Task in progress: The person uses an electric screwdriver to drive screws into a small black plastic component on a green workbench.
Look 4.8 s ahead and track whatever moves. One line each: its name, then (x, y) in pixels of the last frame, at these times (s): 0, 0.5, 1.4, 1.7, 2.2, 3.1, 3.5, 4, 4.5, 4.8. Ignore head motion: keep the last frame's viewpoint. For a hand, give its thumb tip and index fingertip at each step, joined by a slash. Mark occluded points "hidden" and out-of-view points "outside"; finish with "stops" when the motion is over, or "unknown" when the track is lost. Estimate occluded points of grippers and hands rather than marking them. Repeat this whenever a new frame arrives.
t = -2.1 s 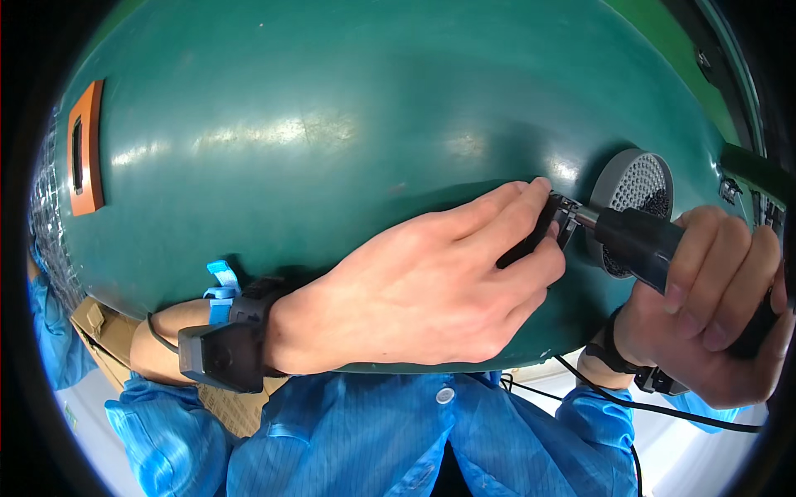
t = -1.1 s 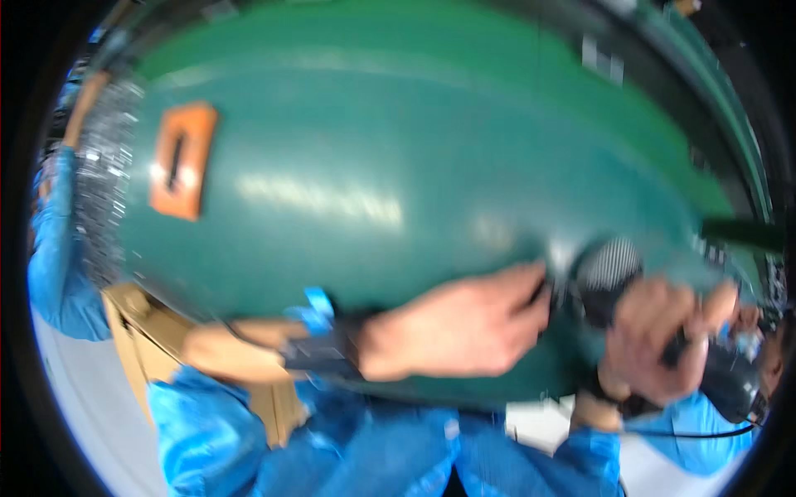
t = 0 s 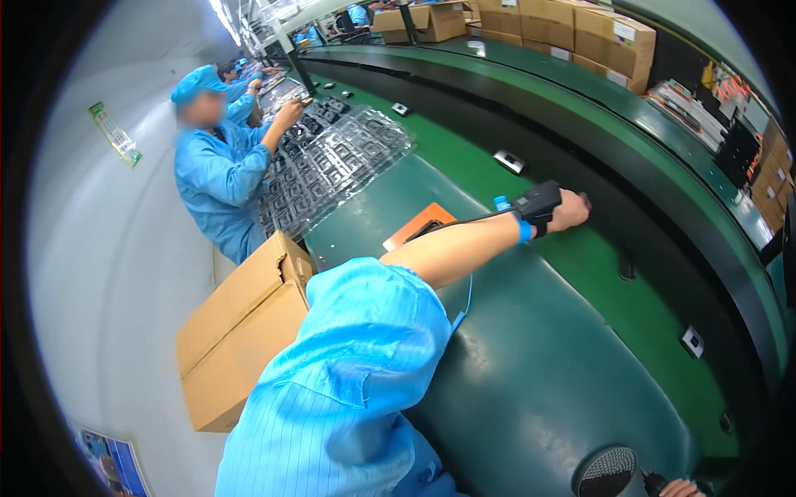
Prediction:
black electric screwdriver: (665, 488) outside (655, 487) (657, 481) (626, 491) (625, 481) (618, 479) outside (655, 483) (655, 482)
small black plastic component: (585, 201) (597, 347) (562, 456) (567, 456) (577, 454) stops
left hand: (571, 212)/(576, 206) (569, 334)/(590, 334) (527, 457)/(560, 452) (532, 459)/(560, 453) (539, 468)/(558, 459) (541, 470)/(556, 460) (542, 466)/(560, 457) (537, 458)/(569, 452) stops

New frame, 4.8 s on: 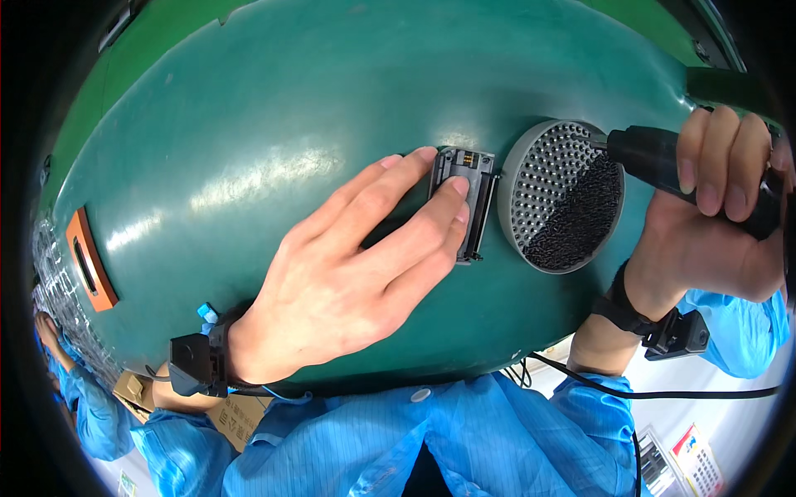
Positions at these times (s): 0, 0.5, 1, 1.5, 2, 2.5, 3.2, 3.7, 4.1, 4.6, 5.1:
black electric screwdriver: (694, 171) (703, 193) (612, 161) (590, 170) (602, 171) (745, 231) (707, 253) (692, 241) (694, 232) (653, 280) (628, 265)
small black plastic component: (461, 204) (467, 191) (467, 172) (465, 172) (469, 162) (447, 171) (447, 171) (451, 197) (464, 177) (486, 152) (487, 152)
left hand: (410, 265)/(451, 211) (424, 251)/(442, 216) (429, 248)/(446, 216) (436, 246)/(450, 218) (430, 249)/(450, 211) (474, 272)/(494, 246) (446, 321)/(461, 287) (402, 259)/(433, 207) (419, 239)/(448, 193) (444, 240)/(466, 203) (458, 232)/(469, 212)

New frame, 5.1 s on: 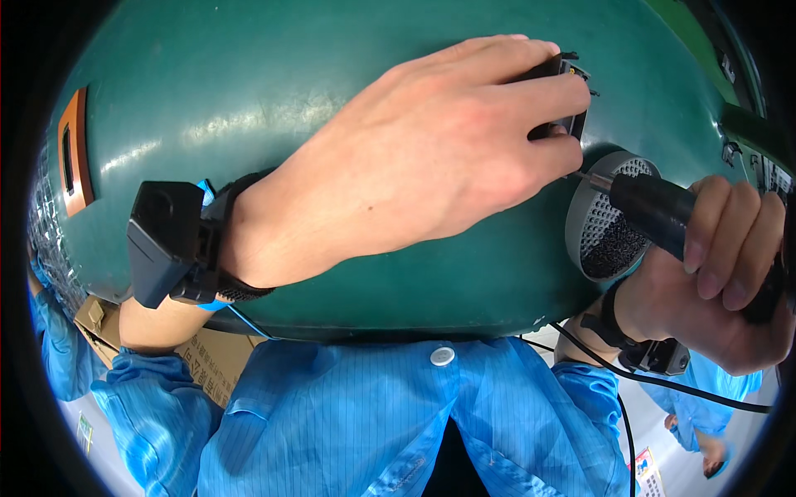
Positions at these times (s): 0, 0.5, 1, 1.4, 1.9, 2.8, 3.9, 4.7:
black electric screwdriver: (690, 226) (688, 238) (682, 239) (737, 259) (719, 234) (719, 236) (722, 235) (669, 208)
small black plastic component: (566, 102) (566, 102) (561, 101) (555, 116) (561, 116) (567, 119) (561, 131) (538, 172)
left hand: (523, 169)/(542, 151) (514, 171)/(538, 150) (527, 170)/(526, 156) (487, 171)/(531, 139) (485, 168)/(527, 127) (493, 170)/(533, 131) (521, 161)/(546, 135) (523, 173)/(537, 130)

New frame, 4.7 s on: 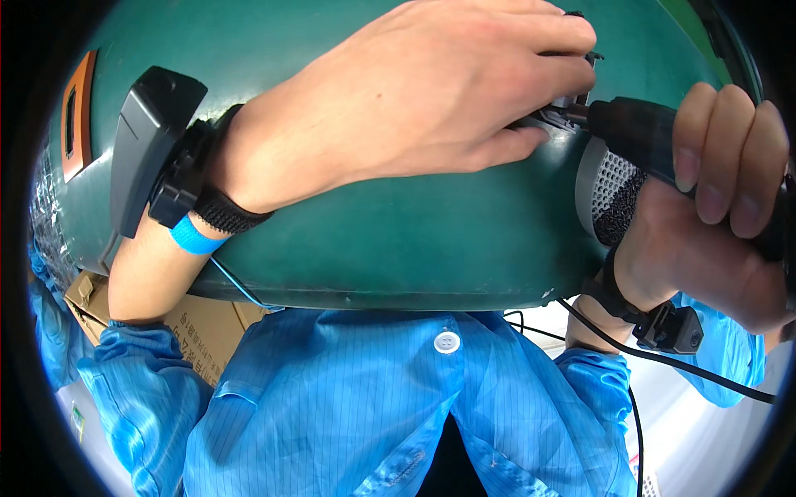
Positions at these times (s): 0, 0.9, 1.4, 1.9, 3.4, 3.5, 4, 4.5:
black electric screwdriver: (690, 155) (760, 232) (755, 221) (753, 211) (752, 212) (754, 215) (729, 164) (728, 158)
small black plastic component: (570, 87) (588, 71) hidden hidden hidden hidden hidden hidden
small black plastic component: hidden hidden hidden hidden (555, 144) (561, 140) (574, 136) (572, 137)
left hand: (542, 127)/(555, 83) (522, 122)/(544, 85) unknown

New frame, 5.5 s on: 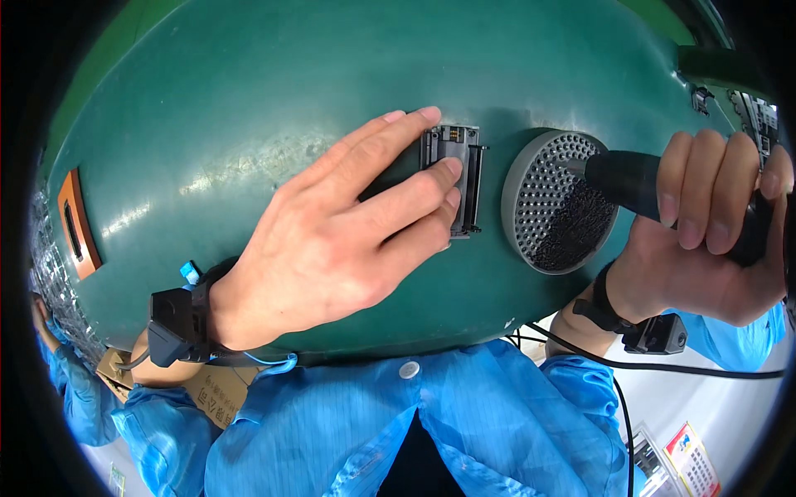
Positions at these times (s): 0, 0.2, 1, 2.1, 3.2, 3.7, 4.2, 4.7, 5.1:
black electric screwdriver: (678, 193) (671, 196) (735, 246) (599, 153) (571, 156) (684, 201) (658, 184) (638, 241) (584, 240)
small black plastic component: (453, 180) (453, 183) (446, 185) (465, 160) (465, 153) (448, 167) (440, 157) (445, 133) (443, 132)
left hand: (406, 241)/(435, 198) (404, 244)/(432, 206) (405, 249)/(425, 214) (424, 237)/(431, 217) (433, 242)/(432, 217) (399, 234)/(431, 196) (396, 222)/(429, 180) (407, 213)/(435, 168) (420, 201)/(420, 184)
right hand: (779, 244)/(761, 219) (772, 238)/(754, 215) (767, 205)/(743, 196) (759, 158)/(737, 135) (747, 169)/(689, 150) unknown

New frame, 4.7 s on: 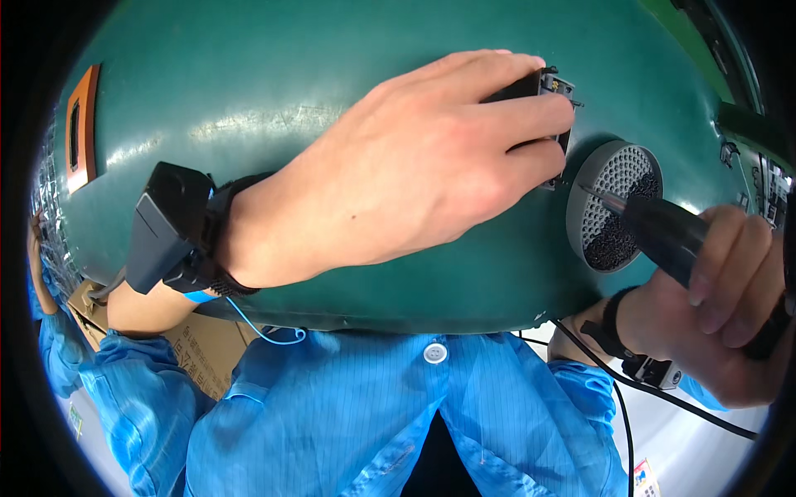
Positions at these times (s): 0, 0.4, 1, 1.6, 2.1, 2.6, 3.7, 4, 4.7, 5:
black electric screwdriver: (696, 258) (673, 246) (644, 246) (714, 215) (715, 210) (713, 189) (664, 195) (653, 198) (747, 262) (756, 308)
small black plastic component: (552, 124) (556, 122) (557, 120) (545, 134) (551, 134) (543, 130) (550, 134) (547, 136) (533, 117) outside
left hand: (488, 188)/(537, 151) (513, 179)/(517, 163) (519, 179)/(518, 166) (478, 184)/(529, 155) (480, 183)/(537, 147) (489, 179)/(559, 134) (527, 162)/(574, 123) (527, 161)/(563, 122) (496, 174)/(529, 136) outside

